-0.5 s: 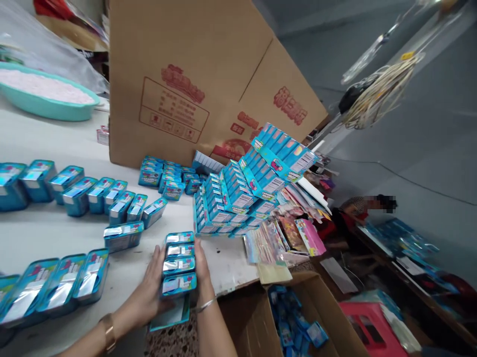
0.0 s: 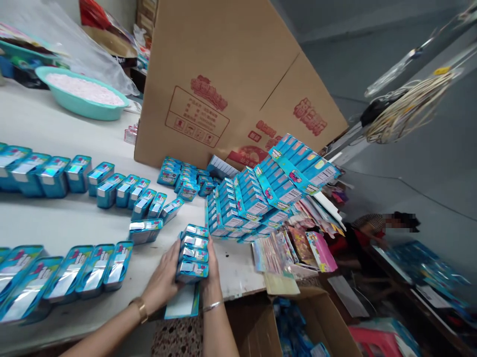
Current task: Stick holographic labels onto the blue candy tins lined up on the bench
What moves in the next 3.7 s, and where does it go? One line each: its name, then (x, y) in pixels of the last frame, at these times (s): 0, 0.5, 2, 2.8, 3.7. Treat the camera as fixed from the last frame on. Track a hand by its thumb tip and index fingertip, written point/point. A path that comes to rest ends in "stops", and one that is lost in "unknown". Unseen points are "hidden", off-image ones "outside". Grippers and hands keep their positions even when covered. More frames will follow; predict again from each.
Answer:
teal cardboard display tray: (183, 297) (183, 297) (183, 297) (190, 315) (188, 303)
bunch of four blue candy tins: (194, 253) (194, 242) stops
pair of blue candy tins: hidden (115, 268) (125, 279) (188, 296) (192, 279)
right hand: (213, 237)/(200, 232) (156, 247)/(159, 224) (126, 295)/(116, 260) (195, 308)/(179, 271) unknown

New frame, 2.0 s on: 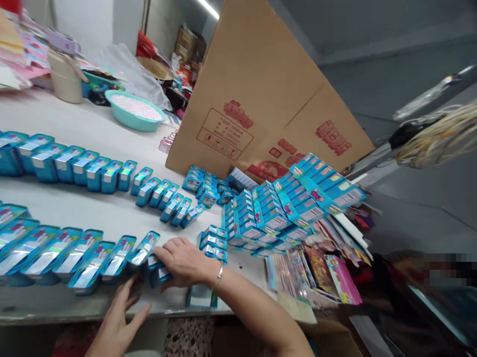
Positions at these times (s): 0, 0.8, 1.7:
teal cardboard display tray: (203, 291) (208, 316) (205, 305)
pair of blue candy tins: (159, 269) (211, 294) (210, 282)
left hand: (146, 298)/(138, 274) (204, 297)/(198, 261) (203, 310)/(199, 266)
right hand: (157, 284)/(152, 251) (214, 309)/(204, 270) unknown

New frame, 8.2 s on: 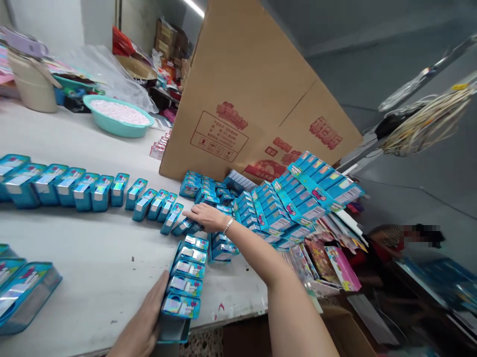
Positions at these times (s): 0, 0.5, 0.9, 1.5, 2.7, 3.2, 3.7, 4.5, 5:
teal cardboard display tray: (174, 330) (174, 330) (174, 330) (174, 330) (174, 330) (170, 324) (206, 270) (203, 271) (202, 271)
bunch of blue candy tins: (187, 275) (187, 275) (187, 275) (187, 275) (187, 275) (191, 264) (207, 234) (200, 233) (200, 233)
blue candy tin: (195, 227) (233, 238) (181, 327) (184, 313) (178, 314) (175, 309) (208, 261) (204, 261) (203, 261)
blue candy tin: (183, 225) (237, 267) outside (193, 354) outside outside (206, 328) (48, 303) (61, 288)
left hand: (161, 313)/(167, 278) (178, 308)/(174, 271) (160, 318)/(168, 282) (168, 322)/(182, 295) (174, 324)/(159, 269) (179, 319)/(168, 266) (215, 265)/(198, 234) unknown
right hand: (197, 219)/(192, 217) (236, 277)/(243, 223) outside/(184, 303) outside/(206, 298) outside/(201, 306) outside/(186, 302) (216, 322)/(224, 266) (67, 300)/(4, 308) (134, 278)/(138, 261)

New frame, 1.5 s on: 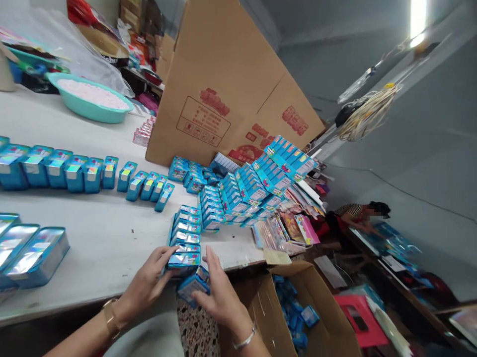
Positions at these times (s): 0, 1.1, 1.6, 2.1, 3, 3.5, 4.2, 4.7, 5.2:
teal cardboard display tray: (179, 276) (179, 276) (174, 269) (199, 233) (197, 235) stops
bunch of blue candy tins: (186, 228) (186, 228) (187, 228) (198, 206) (191, 207) stops
blue candy tin: (184, 261) (179, 262) (176, 260) (200, 226) (197, 227) stops
blue candy tin: (194, 285) (188, 297) (175, 303) (203, 270) (68, 258) (76, 249) (76, 249) (81, 251) (103, 274)
teal cardboard display tray: hidden hidden hidden hidden hidden outside (160, 248) (154, 229) (154, 229)
bunch of three blue candy tins: hidden hidden hidden hidden (15, 256) (15, 256) (15, 256) (17, 252) (72, 244)
left hand: (173, 266)/(182, 247) (177, 268)/(160, 231) (181, 266)/(166, 232) (206, 228)/(190, 208) unknown
right hand: (195, 297)/(201, 248) (191, 299)/(198, 253) (177, 304)/(186, 252) (210, 265)/(214, 227) (85, 255)/(38, 254) (142, 235)/(142, 224) (165, 247)/(167, 232) (55, 193)/(11, 211) (97, 205)/(72, 207)

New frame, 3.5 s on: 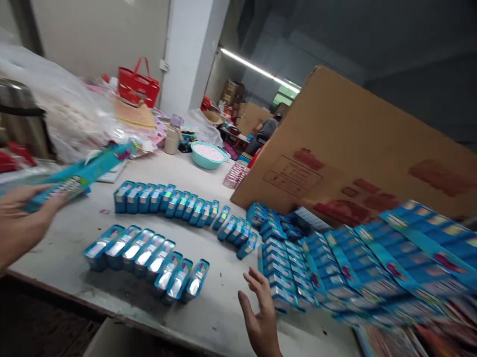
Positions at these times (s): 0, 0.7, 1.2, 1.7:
blue candy tin: (197, 280) (197, 280) (195, 280) (214, 322)
teal cardboard display tray: (129, 250) (254, 312) (251, 287) (251, 287)
bunch of three blue candy tins: (171, 271) (171, 271) (172, 269) (204, 280)
right hand: (245, 291)/(244, 277) (270, 323)/(266, 298) (196, 228)/(172, 234) (225, 252)/(205, 245)

